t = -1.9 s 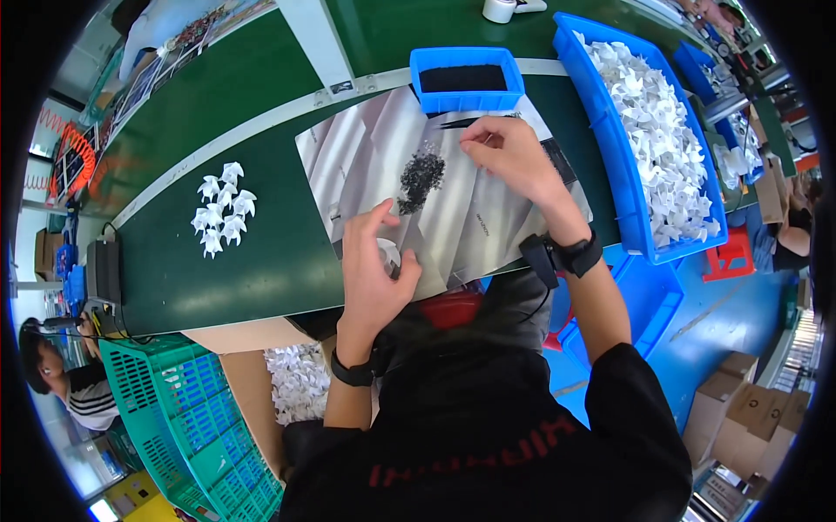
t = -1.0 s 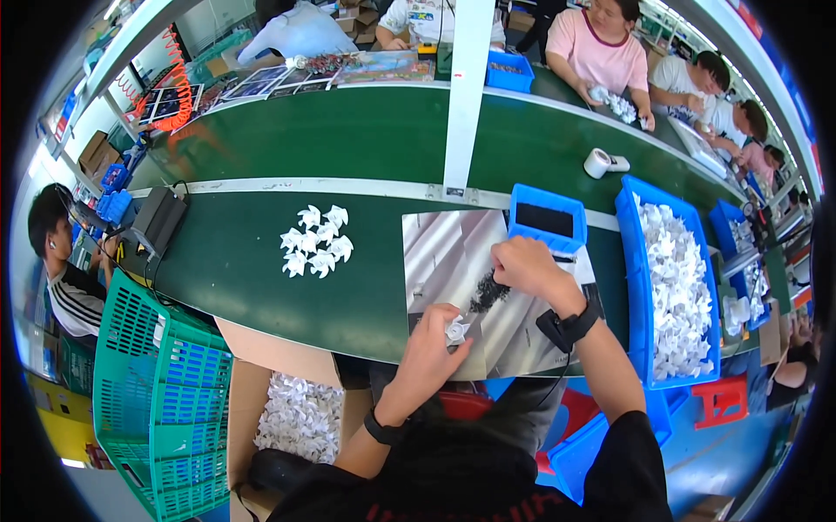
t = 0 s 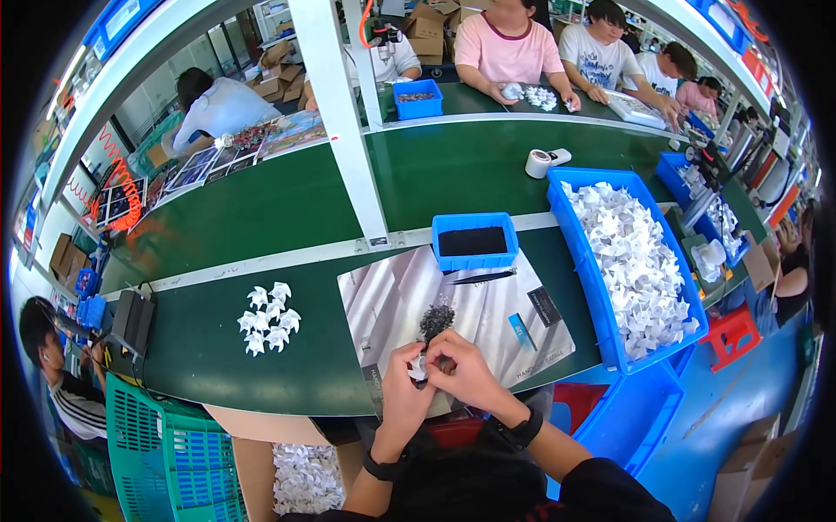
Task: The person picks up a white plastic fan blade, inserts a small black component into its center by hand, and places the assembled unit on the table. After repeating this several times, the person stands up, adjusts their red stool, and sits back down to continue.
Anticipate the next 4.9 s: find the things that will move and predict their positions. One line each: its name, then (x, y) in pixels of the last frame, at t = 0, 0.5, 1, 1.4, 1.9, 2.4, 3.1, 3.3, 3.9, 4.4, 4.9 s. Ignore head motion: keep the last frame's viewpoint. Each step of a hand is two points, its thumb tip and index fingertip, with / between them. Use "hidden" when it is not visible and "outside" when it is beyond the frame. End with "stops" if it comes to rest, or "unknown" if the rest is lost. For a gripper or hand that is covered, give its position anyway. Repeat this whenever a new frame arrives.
white plastic fan blade: (289, 321) (289, 321) (289, 321) (289, 321) (289, 321) (293, 329) (312, 336) (313, 338) (308, 353) (311, 347) (368, 352)
white plastic fan blade: (277, 338) (277, 338) (277, 338) (277, 338) (277, 338) (281, 344) (286, 350) (289, 353) (299, 360) (308, 367) (372, 386)
white plastic fan blade: (260, 321) (260, 321) (260, 321) (260, 321) (260, 321) (268, 321) (284, 329) (287, 330) (308, 326) stops
white plastic fan blade: (255, 342) (255, 342) (255, 342) (255, 342) (255, 342) (252, 342) hidden hidden hidden hidden (299, 352)
white plastic fan blade: (274, 308) (274, 308) (274, 308) (274, 308) (274, 308) (286, 312) (315, 307) stops
left hand: (439, 370)/(419, 346) (436, 371)/(419, 347) (432, 373)/(420, 349) (441, 384)/(419, 346) (428, 386)/(424, 358) (296, 353)/(284, 330) (301, 358)/(288, 336) (305, 352)/(291, 332) (312, 359)/(295, 345) (322, 359)/(302, 344) (361, 359)/(373, 331)
right hand: (428, 370)/(430, 361) (428, 368)/(430, 361) (432, 371)/(432, 365) (445, 360)/(444, 356) (465, 351)/(463, 347) (466, 351)/(464, 346) (467, 352)/(465, 347) (464, 352)/(463, 347) (464, 358)/(463, 353) (464, 327)/(463, 323) (467, 330)/(467, 326)

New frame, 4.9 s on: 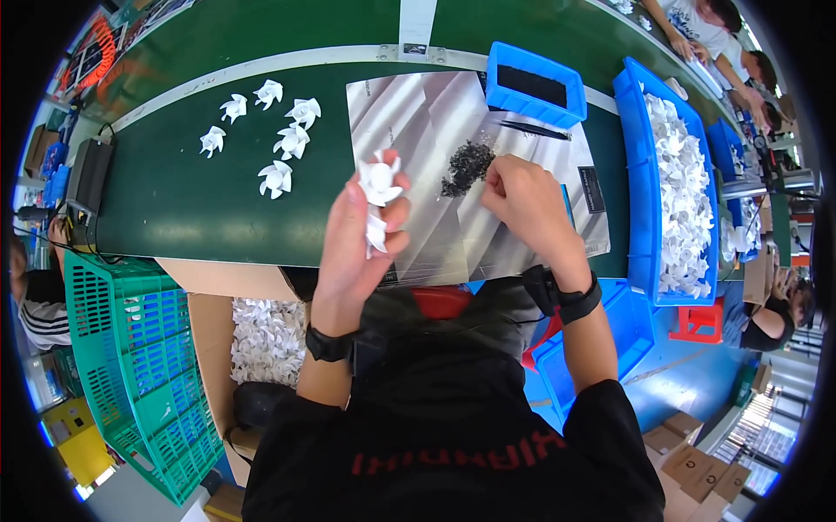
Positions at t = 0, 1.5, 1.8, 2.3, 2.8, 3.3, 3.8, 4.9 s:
white plastic fan blade: (379, 181) (467, 220) (465, 224) (463, 220) (461, 223) (472, 212) hidden hidden
white plastic fan blade: (375, 232) hidden hidden hidden hidden (447, 238) (433, 219) (426, 210)
left hand: (368, 189)/(388, 155) (459, 234)/(477, 191) (456, 236)/(475, 193) (449, 232)/(470, 190) (448, 234)/(469, 193) (456, 235)/(464, 185) (444, 209)/(437, 177) (444, 203)/(444, 195)
right hand: (498, 184)/(498, 180) (477, 219)/(480, 213) (474, 220)/(477, 217) (473, 216)/(474, 213) (470, 220)/(472, 213) (479, 216)/(483, 212) (505, 194)/(502, 189) (488, 184)/(491, 181)

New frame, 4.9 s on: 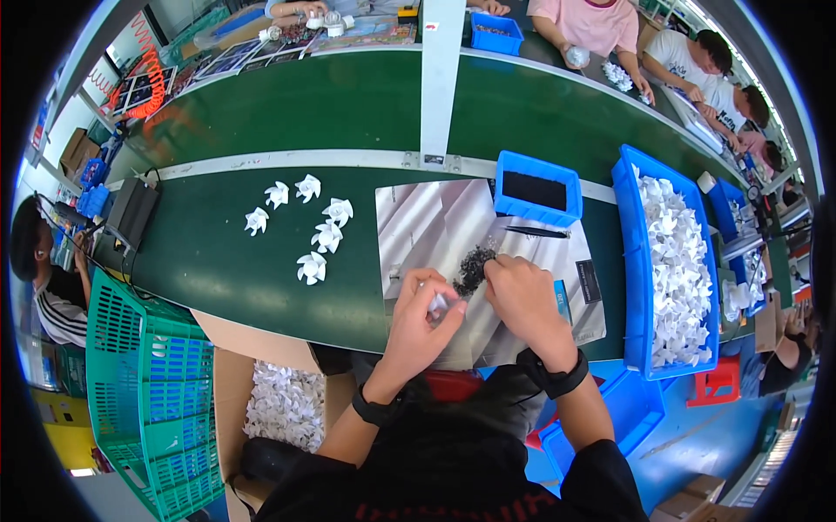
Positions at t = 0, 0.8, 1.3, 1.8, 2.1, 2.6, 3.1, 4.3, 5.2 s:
white plastic fan blade: (438, 307) (452, 300) (454, 302) (453, 302) (457, 303) (459, 301) stops
left hand: (454, 300)/(455, 293) (457, 295)/(471, 290) (460, 297)/(476, 293) (458, 297)/(474, 292) (462, 298)/(477, 291) (466, 298)/(478, 293) (465, 296)/(479, 291) (468, 297)/(483, 295) (460, 290)/(477, 283)
right hand: (495, 281)/(497, 279) (452, 319)/(456, 313) (455, 315)/(460, 312) unknown

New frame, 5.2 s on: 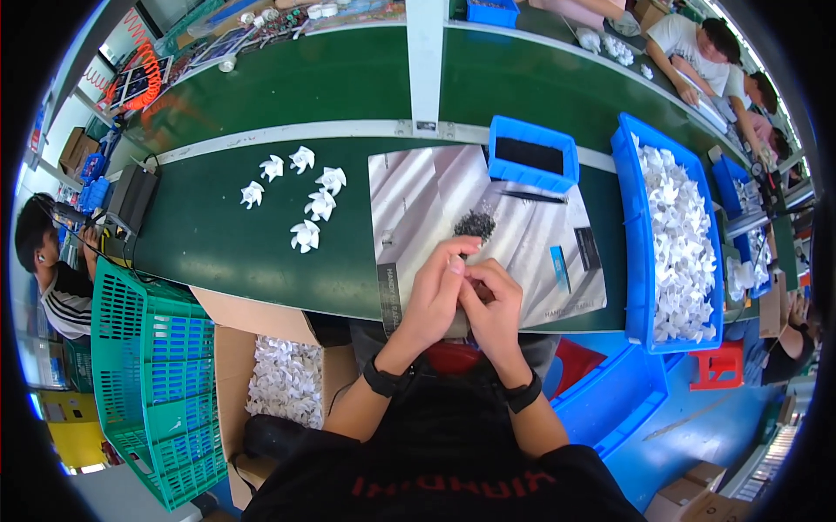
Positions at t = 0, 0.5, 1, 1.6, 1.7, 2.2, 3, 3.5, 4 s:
white plastic fan blade: (456, 261) (419, 263) (398, 258) (365, 246) (364, 252) (370, 247) (393, 259) (452, 271) (438, 272)
left hand: (452, 252)/(471, 246) (415, 242)/(442, 240) (407, 259)/(413, 227) (362, 252)/(369, 221) (364, 253)/(371, 223) (365, 249)/(377, 223) (394, 255)/(411, 233) (439, 258)/(466, 245) (435, 256)/(461, 243)
right hand: (457, 274)/(458, 269) (479, 262)/(478, 257) (470, 273)/(469, 269) (409, 280)/(408, 275) (409, 282)/(407, 277) (413, 281)/(413, 271) (430, 279)/(431, 273) (455, 279)/(457, 275) (452, 279)/(455, 276)

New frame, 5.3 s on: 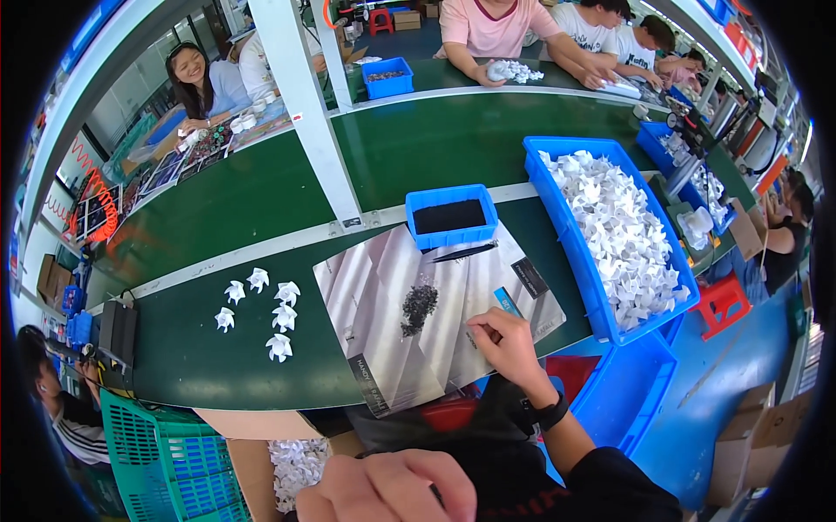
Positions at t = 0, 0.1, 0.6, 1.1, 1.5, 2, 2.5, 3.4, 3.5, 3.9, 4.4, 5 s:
left hand: outside outside outside outside outside outside/(485, 517) (405, 515)/(494, 517) outside outside outside outside outside/(516, 518)

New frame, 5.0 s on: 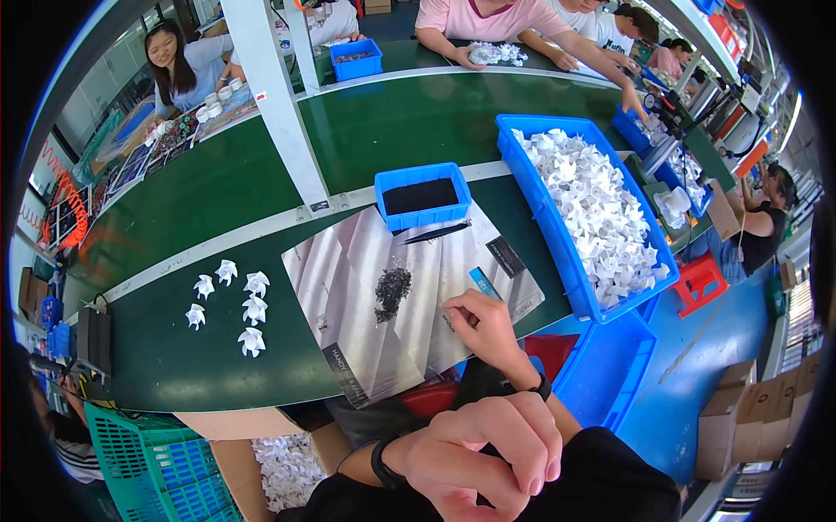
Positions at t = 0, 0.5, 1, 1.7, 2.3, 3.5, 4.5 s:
white plastic fan blade: (255, 309) (255, 309) (255, 309) (260, 324) (285, 337) (345, 346) (389, 332)
white plastic fan blade: (251, 341) (251, 341) (251, 341) (268, 350) (282, 357) (365, 367) hidden
left hand: outside/(516, 512) outside (340, 326)/(332, 312) (271, 338)/(260, 317) (300, 339)/(277, 322) (326, 339)/(341, 330) (382, 326)/(392, 325)
right hand: (453, 312)/(448, 307) (455, 315)/(450, 310) (464, 302)/(461, 298) (449, 314)/(445, 310) (426, 300)/(423, 292) (410, 296)/(414, 287) (399, 339)/(402, 337)

